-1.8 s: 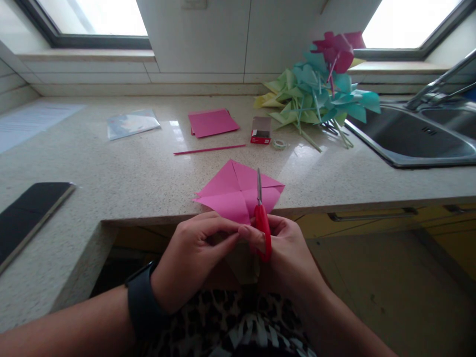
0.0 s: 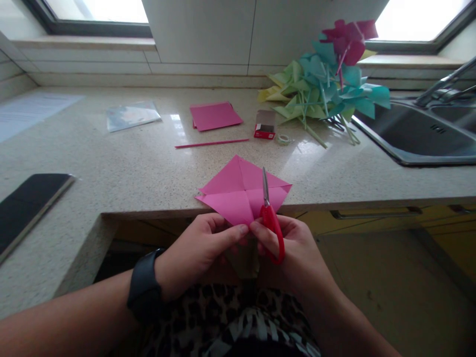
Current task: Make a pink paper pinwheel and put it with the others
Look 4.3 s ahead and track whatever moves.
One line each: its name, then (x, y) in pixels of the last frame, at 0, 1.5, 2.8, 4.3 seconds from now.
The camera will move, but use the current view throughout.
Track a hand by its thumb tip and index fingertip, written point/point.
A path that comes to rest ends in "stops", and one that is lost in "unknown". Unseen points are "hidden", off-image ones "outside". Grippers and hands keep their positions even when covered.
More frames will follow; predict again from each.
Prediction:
red-handled scissors: (268, 212) (267, 216) (282, 247) (287, 274)
right hand: (247, 229)/(251, 235) (245, 230)/(249, 241) (267, 262)/(280, 275) (276, 296)/(298, 302)

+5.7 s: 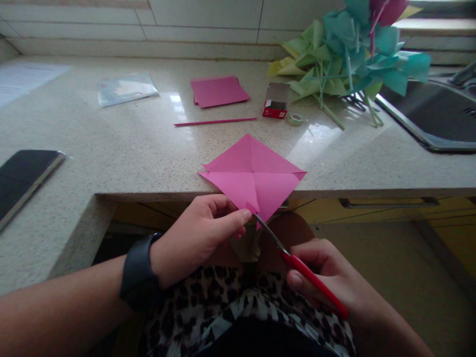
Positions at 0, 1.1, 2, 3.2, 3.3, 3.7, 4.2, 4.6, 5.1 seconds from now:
pink pinwheel paper with diagonal cuts: (253, 174) (246, 170) (243, 169) (247, 174) (247, 174) (249, 175) (249, 175) (249, 172) (248, 167)
red-handled scissors: (295, 262) (277, 257) (274, 256) (289, 261) (288, 261) (287, 259) (288, 260) (295, 270) (292, 257)
left hand: (257, 213)/(252, 225) (254, 201)/(249, 216) (253, 199)/(248, 214) (250, 204)/(246, 217) (250, 205)/(246, 215) (250, 205)/(246, 215) (250, 206)/(248, 214) (247, 200)/(245, 215) (249, 200)/(248, 211)
right hand: (282, 279)/(303, 292) (259, 275)/(279, 283) (254, 271)/(275, 283) (280, 281)/(294, 294) (281, 283)/(295, 296) (277, 279)/(296, 294) (276, 280)/(303, 295) (285, 290)/(303, 296) (280, 273)/(291, 282)

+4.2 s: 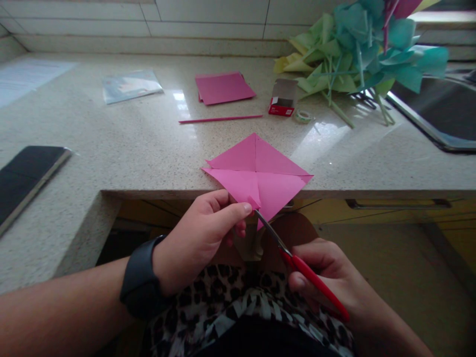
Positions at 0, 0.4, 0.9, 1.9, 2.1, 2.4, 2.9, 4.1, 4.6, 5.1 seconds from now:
pink pinwheel paper with diagonal cuts: (257, 174) (256, 171) (255, 166) (252, 167) (253, 166) (247, 156) (232, 150) (239, 141) stops
red-handled scissors: (295, 261) (302, 271) (299, 258) (320, 232) (342, 194) (350, 150) (336, 148) (330, 147) stops
left hand: (257, 205)/(254, 214) (254, 199)/(251, 214) (256, 199)/(255, 210) (262, 211)/(258, 211) (260, 207)/(255, 211) (240, 187)/(232, 198) (203, 172)/(194, 185) (246, 180)/(249, 170) stops
right hand: (284, 281)/(311, 297) (293, 292)/(311, 299) (288, 274)/(298, 284) (304, 249)/(317, 258) (326, 208)/(336, 212) (346, 164)/(350, 170) (344, 152)/(342, 153) (292, 100)/(290, 106) (291, 103)/(294, 110) (291, 101)/(295, 107)

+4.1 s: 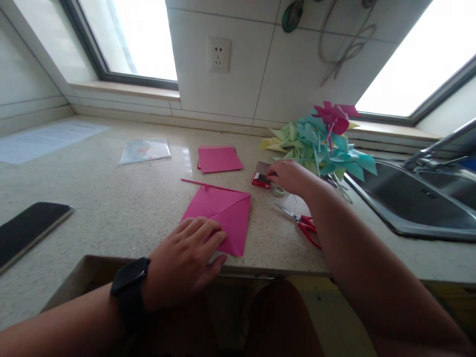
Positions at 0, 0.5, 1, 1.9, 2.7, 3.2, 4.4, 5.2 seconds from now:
small red pin box: (262, 178) (262, 177) (262, 179) (252, 179) stops
small metal pin: hidden hidden hidden (237, 200) (238, 194) (242, 194) (238, 196) (228, 216)
left hand: (222, 255)/(226, 242) (224, 255)/(227, 241) (224, 256)/(226, 241) (225, 264)/(221, 245) (220, 251)/(219, 248) (214, 233)/(209, 242) (212, 234)/(210, 243) (213, 228)/(211, 232)
right hand: (269, 176)/(268, 179) (268, 178)/(272, 182) (268, 177)/(272, 182) (237, 203)/(239, 204) (241, 199)/(242, 200) (245, 197)/(244, 196) (241, 197)/(238, 197) (230, 217)/(230, 218)

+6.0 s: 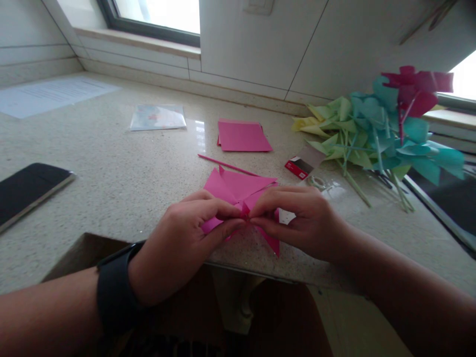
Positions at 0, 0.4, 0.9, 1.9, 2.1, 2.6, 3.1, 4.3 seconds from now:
pink pinwheel paper with diagonal cuts: (242, 203) (242, 203) (248, 209) (247, 210) (248, 210) (246, 209) (249, 211) (242, 208)
small metal pin: (248, 218) (248, 220) (244, 221) (243, 224) (242, 223) (240, 219) (240, 222) (249, 231)
left hand: (240, 222)/(243, 219) (239, 225)/(242, 222) (239, 225)/(238, 227) (237, 228)/(237, 228) (237, 229)/(235, 231) (235, 225)/(236, 225) (235, 225)/(239, 226) (241, 236)/(247, 234)
right hand: (254, 224)/(253, 222) (251, 223)/(253, 217) (285, 186)/(286, 192) (290, 202)/(281, 180) (296, 204)/(284, 182) (293, 217)/(278, 208) (290, 220)/(283, 221) (260, 226)/(253, 226)

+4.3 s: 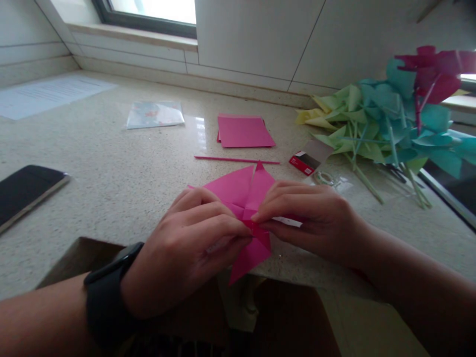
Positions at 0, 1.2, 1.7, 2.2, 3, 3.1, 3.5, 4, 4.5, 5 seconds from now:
pink pinwheel paper with diagonal cuts: (244, 209) (244, 211) (245, 213) (252, 215) (246, 217) (247, 218) (251, 216) (252, 218) (248, 217) (248, 217)
right hand: (264, 228)/(256, 228) (265, 239)/(256, 238) (258, 236)/(258, 233) (266, 181)/(269, 174) (271, 216)/(255, 206) (272, 224)/(253, 212) (268, 222)/(253, 216) (265, 224)/(265, 225) (261, 231)/(261, 232) (262, 234)/(260, 238)

